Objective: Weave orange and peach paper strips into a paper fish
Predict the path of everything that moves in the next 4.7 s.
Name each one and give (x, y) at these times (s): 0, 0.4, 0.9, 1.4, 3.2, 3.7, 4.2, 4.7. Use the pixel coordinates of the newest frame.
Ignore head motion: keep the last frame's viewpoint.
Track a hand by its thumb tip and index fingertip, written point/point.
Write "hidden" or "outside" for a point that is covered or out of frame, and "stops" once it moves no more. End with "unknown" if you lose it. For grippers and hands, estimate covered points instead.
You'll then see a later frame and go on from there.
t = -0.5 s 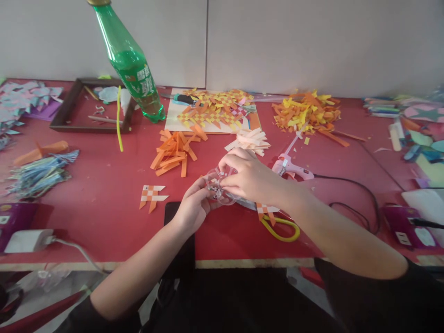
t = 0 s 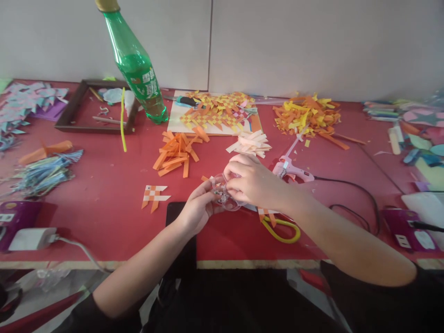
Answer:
clear flower-shaped plastic container: (225, 191) (224, 187) (131, 153) hidden (130, 168) stops
orange and peach woven paper fish: (266, 212) (266, 212) (266, 212) (276, 216) (233, 195) (238, 197) (234, 197) (233, 198)
pink hot glue gun: (287, 166) (287, 166) (287, 166) (287, 166) (296, 167) (278, 193) (276, 205) (272, 205)
left hand: (221, 196)/(225, 179) (217, 192)/(220, 177) (126, 160)/(123, 156) unknown
right hand: (228, 186)/(235, 193) (233, 174)/(238, 181) (249, 165)/(242, 172) (259, 199)/(265, 205) (281, 179)/(287, 184) (265, 189)/(261, 181) (267, 198)/(263, 195) (267, 198)/(264, 198)

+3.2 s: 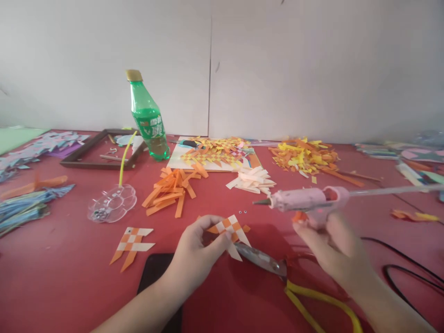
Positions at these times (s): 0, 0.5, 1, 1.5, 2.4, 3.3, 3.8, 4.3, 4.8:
orange and peach woven paper fish: (230, 230) (236, 234) (231, 233) (229, 233) (231, 235) (233, 235) (229, 241) (234, 243) (233, 242)
pink hot glue gun: (311, 201) (298, 239) (301, 258) (296, 259) (299, 232) (288, 207) stops
small googly eye: (245, 212) (245, 212) (245, 212) (245, 212) (245, 212) (245, 212) (246, 218) (248, 224) (250, 232)
left hand: (234, 229)/(230, 231) (234, 231)/(228, 236) (231, 229)/(224, 239) (229, 230)/(223, 240) (229, 231)/(222, 241) (227, 225)/(223, 234) (229, 230)/(225, 239) (236, 239)/(232, 248) (236, 236)/(231, 244)
right hand: (297, 220)/(307, 228) (279, 235)/(271, 223) (285, 249)/(278, 244) (285, 250)/(281, 250) (290, 236)/(284, 227) (269, 214)/(266, 216) (253, 215)/(254, 222) (261, 226)/(259, 230) (257, 236)/(256, 239)

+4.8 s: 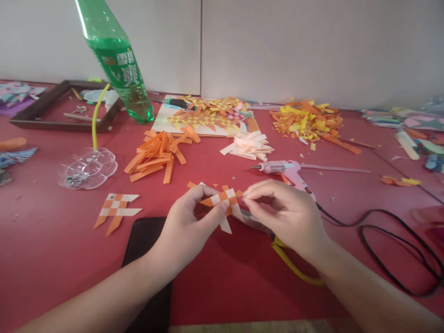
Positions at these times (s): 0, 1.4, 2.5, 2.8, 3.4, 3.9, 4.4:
orange and peach woven paper fish: (226, 202) (230, 207) (232, 209) (231, 209) (238, 210) stops
small googly eye: (243, 195) hidden hidden hidden (246, 206) (250, 207) (250, 207)
left hand: (228, 199)/(223, 207) (233, 209)/(231, 212) (238, 210)/(241, 215) (238, 209)/(240, 215) (238, 212)/(241, 214) (240, 217)/(241, 218) (238, 219)/(242, 219)
right hand: (251, 198)/(250, 201) (242, 206)/(238, 204) (241, 210)/(241, 205) (242, 209)/(239, 205) (251, 208)/(248, 206) (249, 214)/(250, 213) (250, 212)/(251, 215)

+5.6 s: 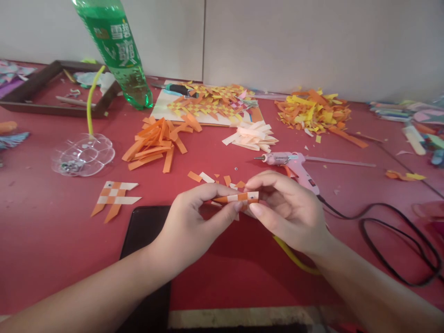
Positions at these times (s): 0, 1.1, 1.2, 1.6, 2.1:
orange and peach woven paper fish: (242, 198) (239, 202) (238, 202) (238, 205) (232, 192)
left hand: (241, 204)/(243, 204) (228, 188)/(230, 185) (228, 188)/(230, 185) (228, 191)/(232, 190) (232, 198)/(229, 196)
right hand: (252, 204)/(250, 192) (262, 189)/(256, 183) (260, 193)/(254, 187) (258, 194)/(248, 194) (256, 189)/(247, 187)

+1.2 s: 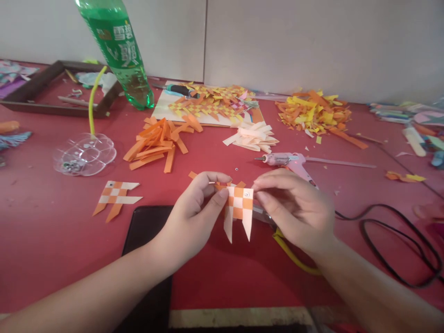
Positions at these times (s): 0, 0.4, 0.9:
orange and peach woven paper fish: (239, 203) (239, 205) (233, 193)
left hand: (229, 188)/(231, 185) (229, 191)/(233, 190) (233, 198)/(230, 196)
right hand: (261, 194)/(255, 187) (259, 194)/(249, 194) (257, 189)/(249, 188)

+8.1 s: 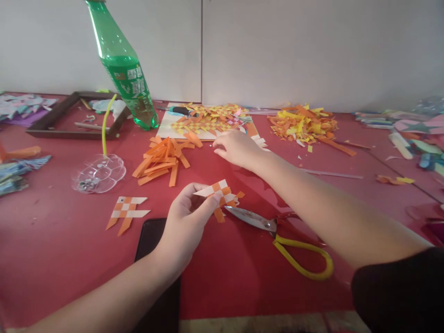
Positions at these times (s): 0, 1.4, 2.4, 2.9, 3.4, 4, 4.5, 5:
orange and peach woven paper fish: (221, 193) (233, 203) (235, 204) (238, 209) (239, 210) (241, 214) stops
left hand: (219, 191)/(212, 196) (234, 203)/(223, 209) (235, 205)/(224, 209) (241, 210)/(229, 215) (241, 212)/(232, 217) (237, 215)/(239, 218) stops
right hand: (218, 149)/(215, 150) (256, 202)/(253, 203) (253, 202)/(247, 200) (248, 206)/(242, 207) (251, 211)/(249, 205) (250, 217)/(249, 211) (251, 219)/(249, 217) (252, 220)/(248, 216)

